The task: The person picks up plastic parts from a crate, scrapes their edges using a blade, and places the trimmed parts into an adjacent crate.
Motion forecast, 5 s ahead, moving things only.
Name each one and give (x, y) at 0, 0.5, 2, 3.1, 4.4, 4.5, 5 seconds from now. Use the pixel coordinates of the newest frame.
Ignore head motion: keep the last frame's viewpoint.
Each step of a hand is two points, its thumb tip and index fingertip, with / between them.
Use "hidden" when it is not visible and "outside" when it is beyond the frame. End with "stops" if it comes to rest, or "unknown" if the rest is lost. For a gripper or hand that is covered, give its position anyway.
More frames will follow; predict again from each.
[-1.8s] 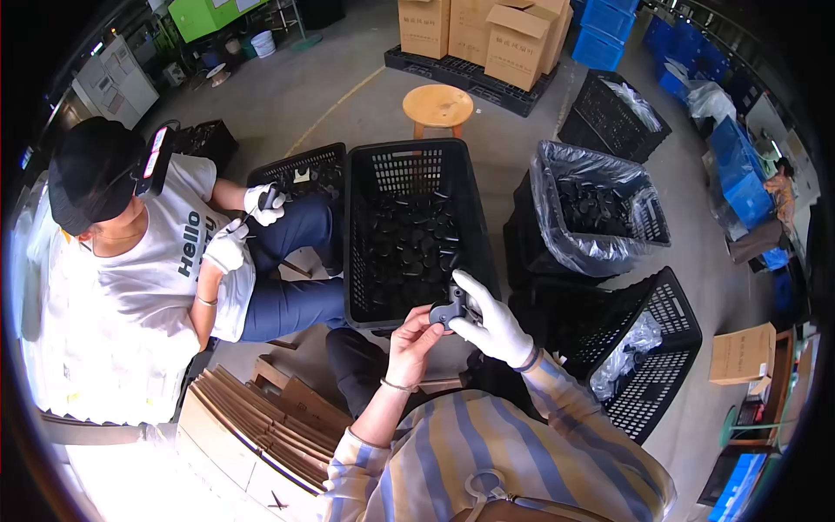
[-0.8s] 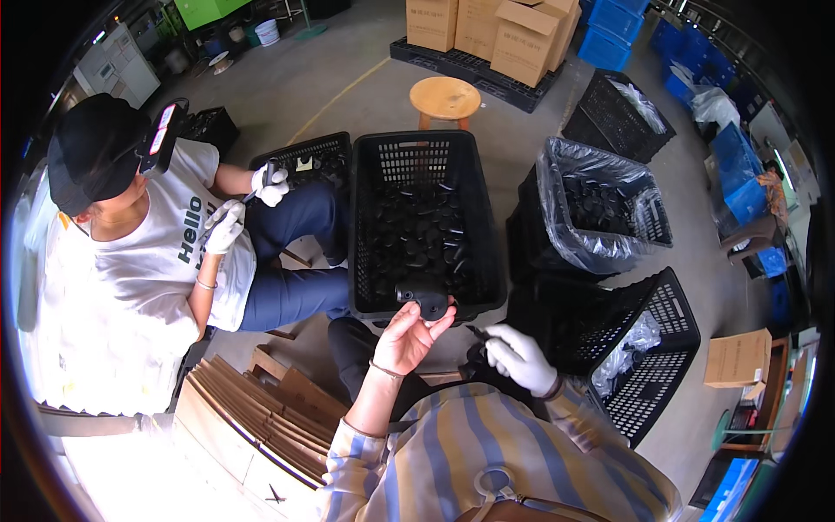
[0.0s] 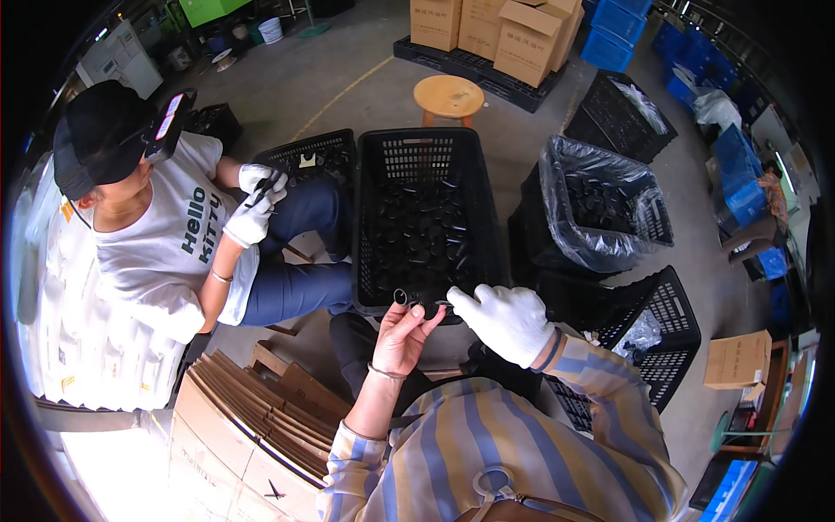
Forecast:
small trimming knife: (453, 305) (452, 306) (459, 289) hidden hidden hidden (486, 258)
black plastic caster part: (420, 300) (423, 296) (449, 316) (502, 269) hidden hidden hidden
left hand: (418, 309)/(416, 300) (419, 309)/(419, 296) (433, 318)/(450, 319) (425, 319)/(426, 329) (396, 318)/(395, 306) (402, 304)/(399, 295) (422, 296)/(430, 295)
right hand: (474, 312)/(460, 293) (474, 313)/(456, 291) (451, 306)/(442, 289) (514, 256)/(513, 269) (487, 268)/(497, 266) (488, 265)/(499, 261) (470, 261)/(465, 260)

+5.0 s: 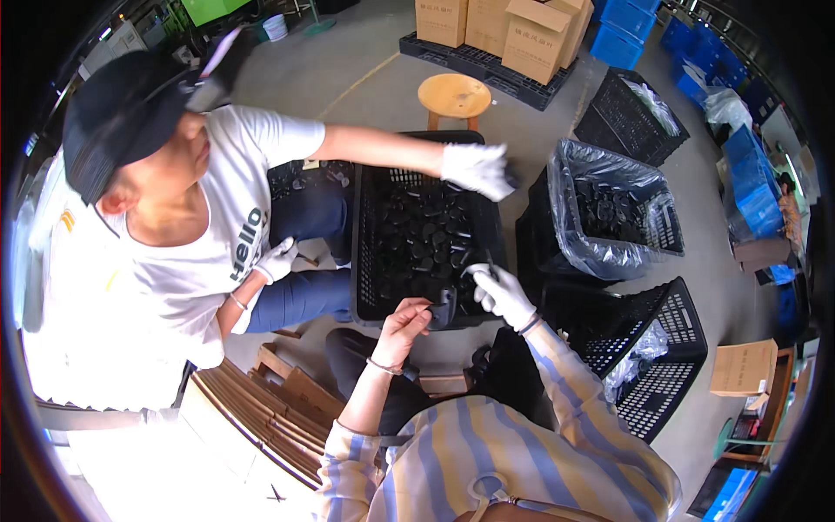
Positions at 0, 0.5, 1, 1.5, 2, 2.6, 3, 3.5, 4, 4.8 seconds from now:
small trimming knife: (493, 273) (479, 292) (475, 302) (463, 326) (465, 321) (467, 310) (468, 303) (469, 295) (471, 305) (488, 328)
black plastic caster part: (442, 309) (455, 326) (455, 342) (430, 315) (435, 312) (463, 341) (465, 351) (457, 328) (463, 336) (456, 327)
left hand: (427, 313)/(435, 312) (442, 338)/(447, 328) (427, 333)/(456, 339) (423, 336)/(432, 304) (441, 334)/(433, 300) (462, 355)/(451, 319) (457, 367)/(455, 330) (431, 335)/(435, 324) (459, 354)/(459, 345) (444, 337)/(443, 328)
right hand: (477, 276)/(472, 273) (461, 309)/(462, 306) (458, 321)/(454, 313) (479, 337)/(480, 321) (490, 334)/(477, 310) (489, 338)/(479, 332) (482, 339)/(489, 369) (454, 315)/(459, 310) (459, 324)/(465, 317) (477, 328)/(468, 306)

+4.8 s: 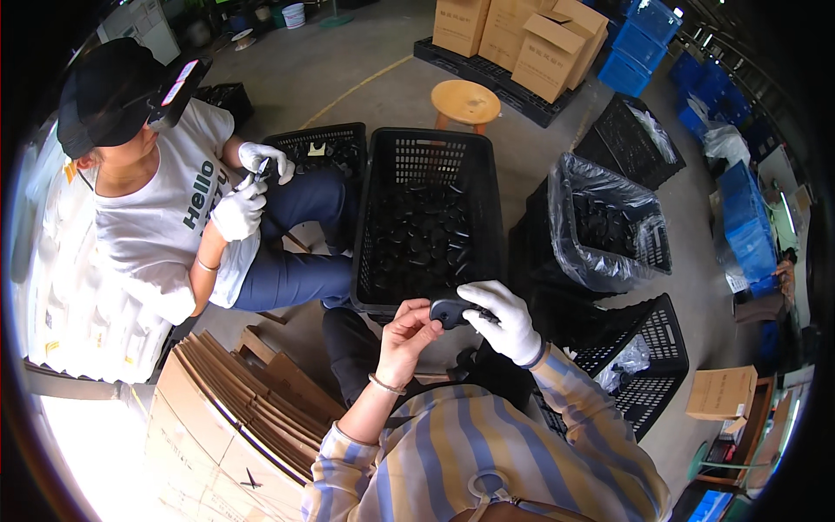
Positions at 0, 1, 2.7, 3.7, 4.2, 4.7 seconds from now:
small trimming knife: (484, 315) hidden hidden (487, 311) (501, 295) (490, 291)
black plastic caster part: hidden hidden (440, 283) (450, 307) (453, 308) (457, 314)
left hand: (436, 323)/(436, 313) (392, 309)/(379, 304) (418, 296)/(440, 299) (438, 324)/(446, 311) (439, 325)/(442, 309) (451, 333)/(445, 306)
right hand: (472, 315)/(466, 288) (524, 256)/(529, 260) (441, 290)/(433, 283) (475, 322)/(464, 303) (479, 307)/(473, 288) (476, 299)/(468, 282)

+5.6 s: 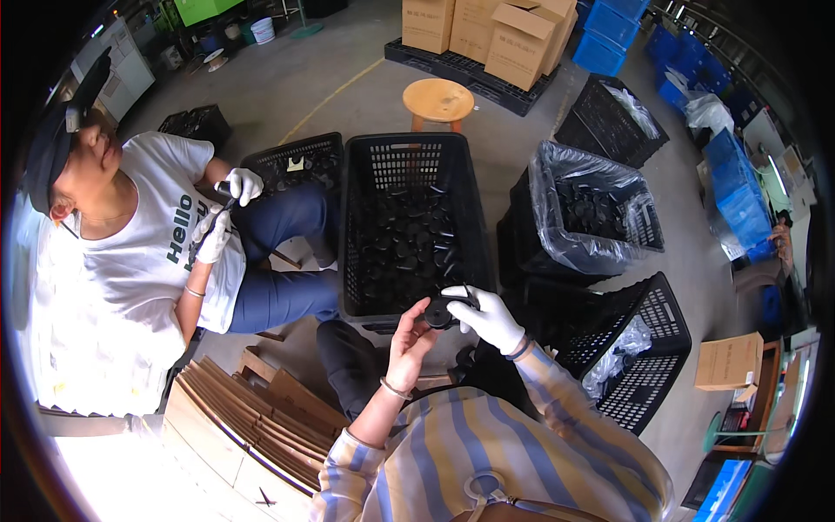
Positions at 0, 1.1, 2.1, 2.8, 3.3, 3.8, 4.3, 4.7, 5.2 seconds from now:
small trimming knife: (471, 296) hidden hidden (468, 278) (480, 297) (478, 300) (455, 309) (445, 309) (444, 310)
black plastic caster part: hidden hidden (414, 280) (433, 295) (441, 303) (441, 315) (419, 305) (419, 297) (421, 298)
left hand: (435, 332)/(431, 305) (371, 299)/(375, 296) (405, 289)/(402, 277) (425, 314)/(425, 303) (425, 316)/(431, 303) (409, 305)/(438, 302) (398, 311)/(422, 296) (408, 316)/(415, 291) (420, 322)/(416, 295)
right hand: (452, 307)/(445, 298) (477, 264)/(490, 258) (472, 256)/(489, 241) (454, 291)/(444, 282) (462, 304)/(450, 288) (462, 311)/(445, 291) (468, 314)/(474, 305) (463, 316)/(459, 297) (464, 316)/(460, 305)

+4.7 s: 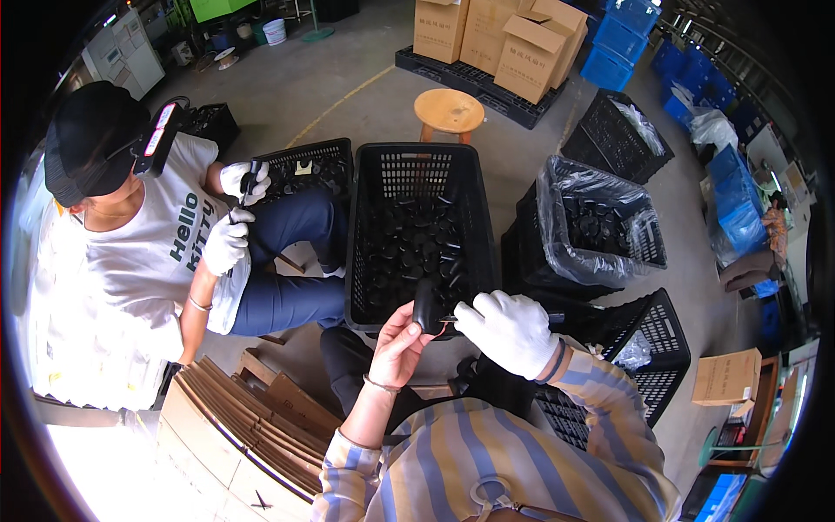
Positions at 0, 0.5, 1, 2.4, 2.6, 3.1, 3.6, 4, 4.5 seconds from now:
small trimming knife: (454, 320) (452, 320) (474, 340) hidden hidden (445, 327) (453, 304) (459, 286) (467, 293)
black plastic caster part: (428, 307) (430, 308) (464, 350) (440, 323) (425, 325) (422, 316) (435, 332) (413, 324) (444, 320)
left hand: (416, 325)/(424, 301) (428, 332)/(424, 304) (446, 365)/(455, 342) (406, 320)/(436, 317) (399, 320)/(434, 313) (407, 329)/(420, 311) (439, 356)/(431, 323) (399, 336)/(418, 318) (429, 341)/(431, 324)
right hand: (471, 327)/(469, 309) (472, 328)/(468, 316) (465, 333)/(477, 349) (443, 313)/(435, 308) (455, 314)/(456, 308) (459, 332)/(468, 324) (458, 336)/(458, 332) (456, 301)/(452, 316) (449, 302)/(445, 299)

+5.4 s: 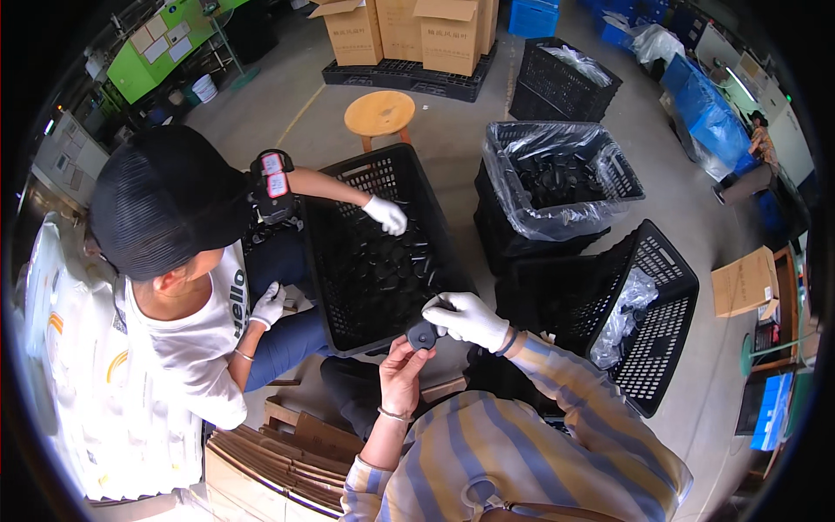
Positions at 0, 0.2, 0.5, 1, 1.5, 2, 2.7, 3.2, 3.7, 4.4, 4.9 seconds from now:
small trimming knife: (445, 304) (443, 307) (437, 327) (474, 294) hidden hidden hidden hidden (457, 258) (415, 281) (420, 281)
black plastic caster part: (424, 334) (424, 338) (417, 340) (449, 318) hidden hidden hidden hidden hidden hidden hidden
left hand: (424, 353)/(423, 341) (427, 356)/(426, 348) (413, 348)/(415, 344) (373, 350)/(375, 352) (368, 345)/(364, 345) (373, 321)/(372, 320) (387, 348)/(388, 346) (366, 359)/(367, 357) (355, 304)/(370, 299) (373, 326)/(372, 319) (383, 334)/(379, 322)
right hand: (426, 313)/(426, 318) (427, 317)/(426, 320) (427, 331)/(428, 325) (465, 293)/(464, 299) (460, 259)/(474, 242) (455, 264)/(466, 260) (454, 269)/(465, 266) (448, 266)/(461, 263) (454, 263)/(466, 250) (395, 298)/(390, 290) (403, 306)/(393, 300)

